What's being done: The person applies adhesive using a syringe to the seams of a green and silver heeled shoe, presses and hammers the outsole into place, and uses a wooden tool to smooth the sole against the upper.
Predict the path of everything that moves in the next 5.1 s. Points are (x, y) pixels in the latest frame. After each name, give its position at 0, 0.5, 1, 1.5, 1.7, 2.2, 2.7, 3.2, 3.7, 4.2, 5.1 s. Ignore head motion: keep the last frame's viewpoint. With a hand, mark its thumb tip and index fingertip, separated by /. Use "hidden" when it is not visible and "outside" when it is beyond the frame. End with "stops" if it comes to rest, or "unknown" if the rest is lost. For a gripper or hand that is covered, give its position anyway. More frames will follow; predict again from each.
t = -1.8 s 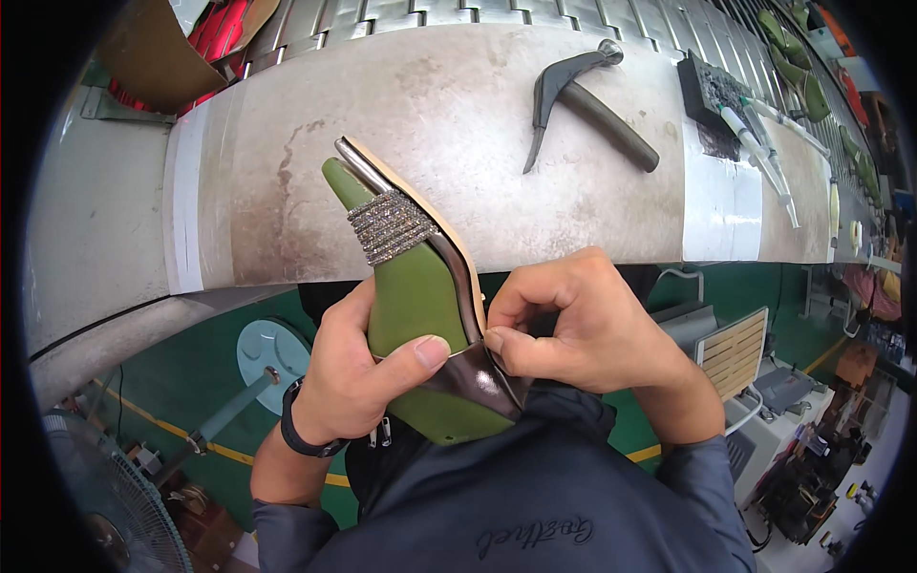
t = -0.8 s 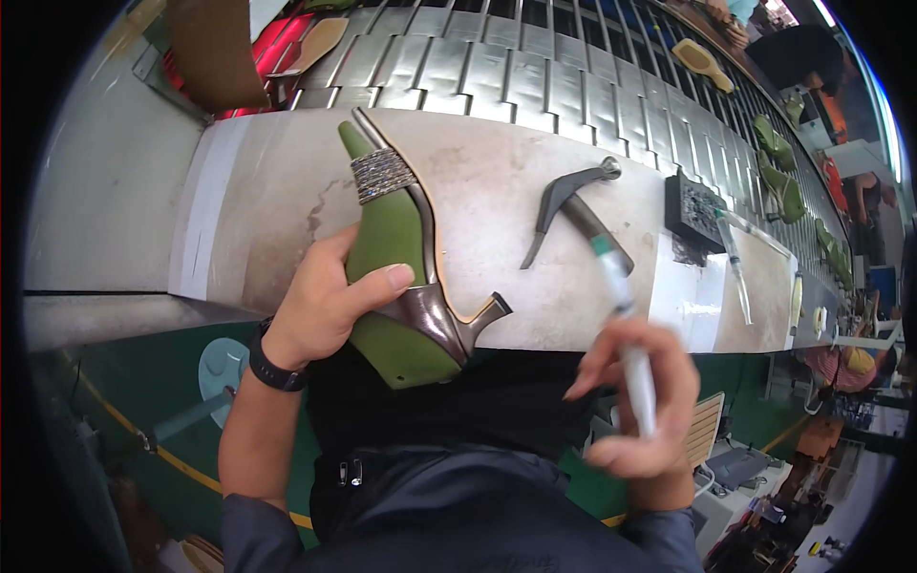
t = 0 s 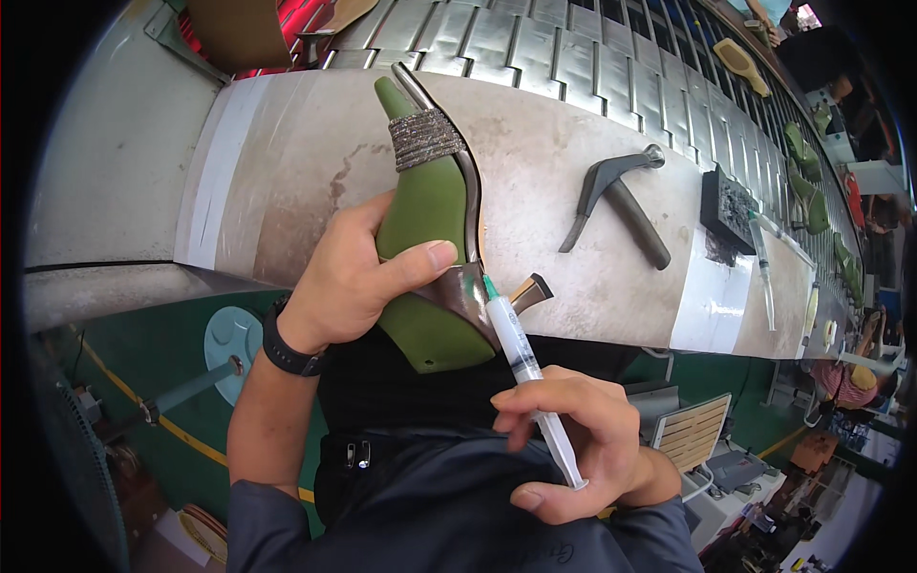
green and silver heeled shoe: (437, 229) (430, 227) (429, 227) (428, 227) (429, 227) (426, 227) (429, 234) (363, 233) (177, 152) (136, 184) (136, 184)
green-tipped glue syringe: (527, 370) (526, 378) (530, 386) (530, 369) (530, 369) (527, 379) (737, 283) (758, 251) stops
tan outsole with silver heel: (341, 17) (341, 17) (341, 17) (341, 17) (341, 17) (341, 17) (341, 17) (341, 17) (341, 17) (360, 3) (581, 82)
left hand: (449, 245)/(446, 210) (449, 245)/(442, 213) (447, 246)/(441, 213) (445, 244)/(442, 211) (444, 245)/(441, 212) (444, 246)/(439, 211) (426, 244)/(431, 209) (343, 241)/(355, 181) (168, 157)/(157, 121) (344, 48)/(329, 26) outside
right hand: (509, 484)/(501, 392) (510, 485)/(501, 404) (518, 494)/(507, 415) (519, 490)/(506, 394) (516, 484)/(506, 393) (516, 489)/(508, 407) (780, 331)/(735, 271) (701, 281)/(712, 260) (512, 135)/(529, 110) (488, 114)/(496, 93) (518, 121)/(531, 102)

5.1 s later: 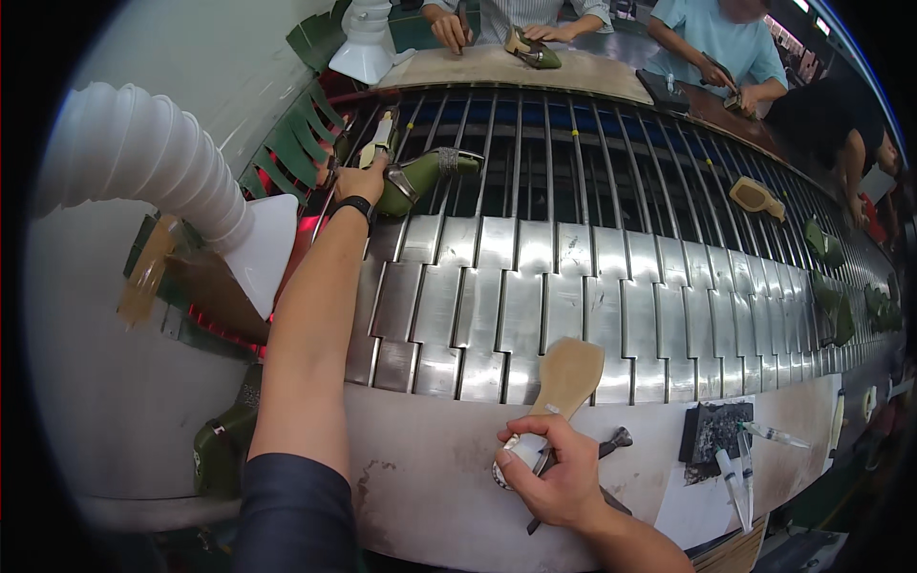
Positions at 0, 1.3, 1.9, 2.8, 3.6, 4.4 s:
tan outsole with silver heel: (556, 401) (543, 404) (521, 447) (500, 458) (524, 463) outside
green last with silver upper: (380, 140) (368, 136) (344, 532) (336, 523) outside hidden
left hand: (385, 155)/(345, 167) (371, 163)/(332, 147) (352, 518)/(290, 475) (346, 514)/(300, 482) (232, 517)/(213, 461) outside
right hand: (501, 450)/(514, 425) (483, 452)/(503, 405) (472, 489)/(494, 446) (467, 483)/(473, 509) (520, 531)/(537, 516) outside

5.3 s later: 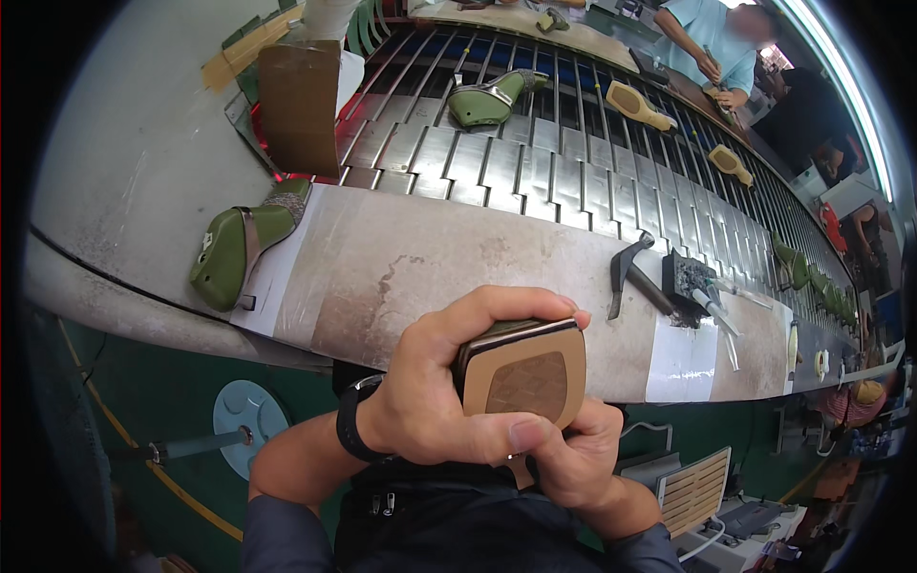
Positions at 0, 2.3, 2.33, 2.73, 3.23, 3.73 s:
tan outsole with silver heel: (523, 390) (505, 432) (498, 432) (447, 456) (406, 434) (376, 424)
green last with silver upper: (509, 335) (489, 373) (479, 379) (442, 394) (438, 383) (424, 374)
left hand: (535, 449)/(556, 301) (469, 421)/(511, 327) (466, 420)/(502, 339) (429, 417)/(416, 372) (390, 373)/(397, 344) (352, 333)/(343, 325)
right hand: (523, 416)/(505, 417) (519, 437)/(508, 435) (507, 448)/(501, 447) (441, 468)/(474, 476) (414, 460)/(443, 454) (409, 445)/(436, 443)

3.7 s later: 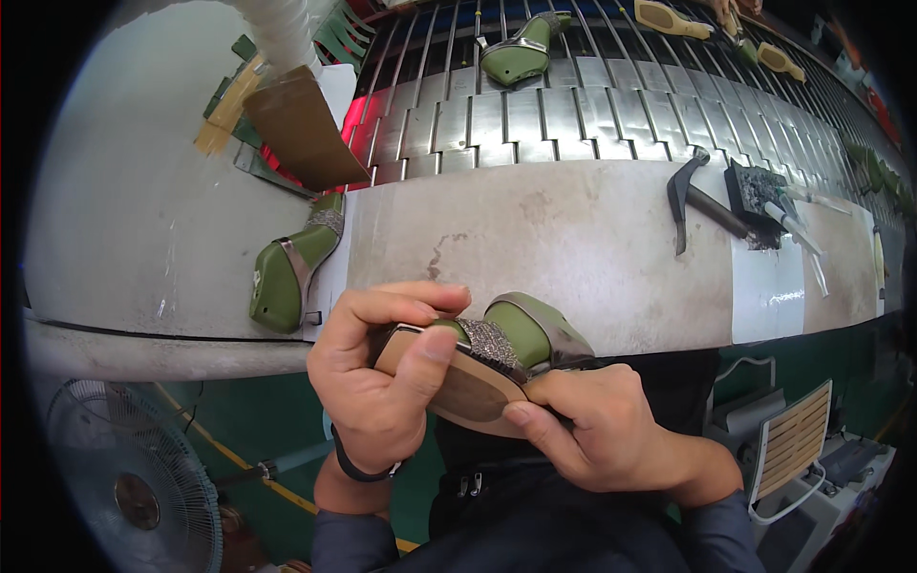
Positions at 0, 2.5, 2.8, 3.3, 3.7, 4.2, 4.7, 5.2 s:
tan outsole with silver heel: (470, 394) (551, 356) (544, 353) (538, 354) (562, 300) (584, 294) (586, 292) (588, 280)
green last with silver upper: (509, 341) (522, 331) (514, 336) (510, 339) (527, 298) (546, 298) stops
left hand: (431, 318)/(425, 312) (465, 228)/(557, 237) (480, 243)/(560, 245) (481, 251)/(553, 245) (543, 160)/(567, 182) (565, 163)/(578, 172) (570, 160)/(576, 173) (574, 161)/(580, 177)
right hand: (505, 409)/(531, 403) (566, 324)/(559, 297) (553, 306)/(550, 281) (544, 303)/(543, 276) (551, 222)/(553, 192) (550, 229)/(569, 223) (557, 241)/(567, 214) (565, 285)/(577, 235)

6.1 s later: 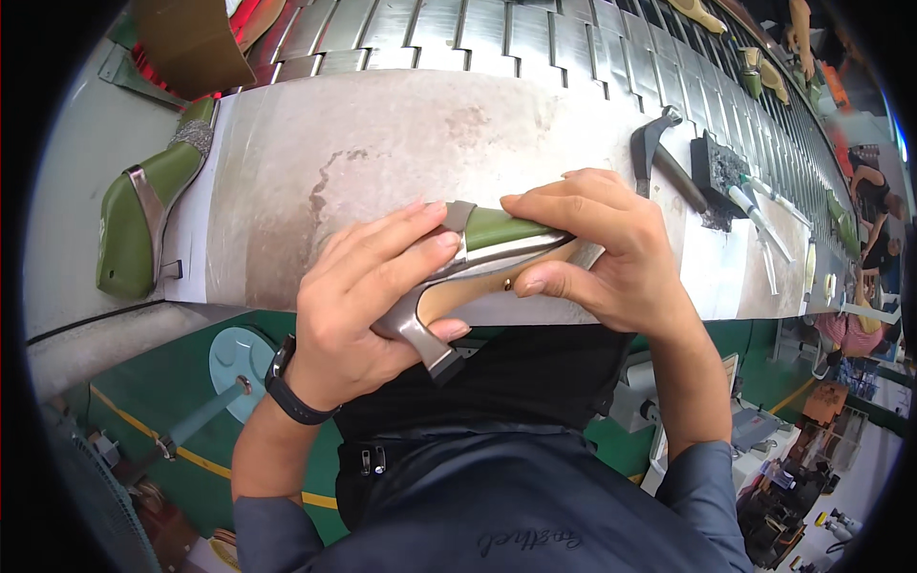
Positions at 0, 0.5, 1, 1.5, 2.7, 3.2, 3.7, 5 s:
black cobbler's hammer: (661, 155) (661, 155) (661, 155) (661, 155) (645, 151) (648, 267) (643, 249) (557, 364)
tan outsole with silver heel: (480, 291) (464, 299) (453, 314) (483, 320) (535, 198) (542, 206) (546, 180) (527, 202)
green last with silver upper: (487, 236) (463, 238) (443, 237) (450, 231) (496, 198) (512, 210) (517, 210) (503, 221)
left hand: (464, 326)/(450, 233) (475, 318)/(457, 241) (475, 323)/(459, 258) (500, 323)/(465, 243) (505, 245)/(479, 141) (524, 250)/(523, 117) (520, 260)/(549, 126) (501, 263)/(516, 117)
right hand: (516, 294)/(517, 206) (482, 291)/(483, 211) (476, 304)/(470, 220) (490, 306)/(482, 215) (657, 183)/(659, 137) (607, 253)/(605, 215) (625, 228)/(598, 194) (502, 334)/(514, 280)

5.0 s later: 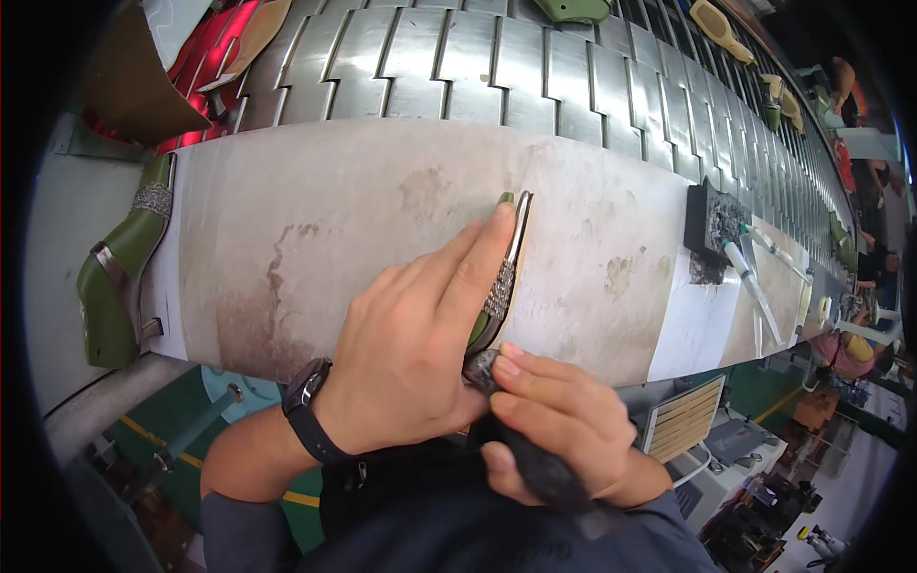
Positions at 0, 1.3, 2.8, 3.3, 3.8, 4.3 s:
black cobbler's hammer: (537, 458) (602, 377) outside outside (512, 443) (493, 451)
tan outsole with silver heel: (516, 294) (441, 415) (503, 384) (402, 379) (419, 333) (420, 315)
green last with silver upper: (490, 315) (459, 306) (454, 395) (341, 383) (357, 314) (361, 307)
left hand: (488, 346)/(508, 201) (480, 330)/(451, 219) (529, 407)/(568, 300) (486, 470)/(417, 495) (423, 386)/(397, 374) (442, 390)/(395, 377)
right hand: (486, 427)/(498, 388) (572, 362)/(575, 315) outside/(605, 565) (507, 533)/(502, 497) (507, 410)/(491, 382) (480, 437)/(475, 395)

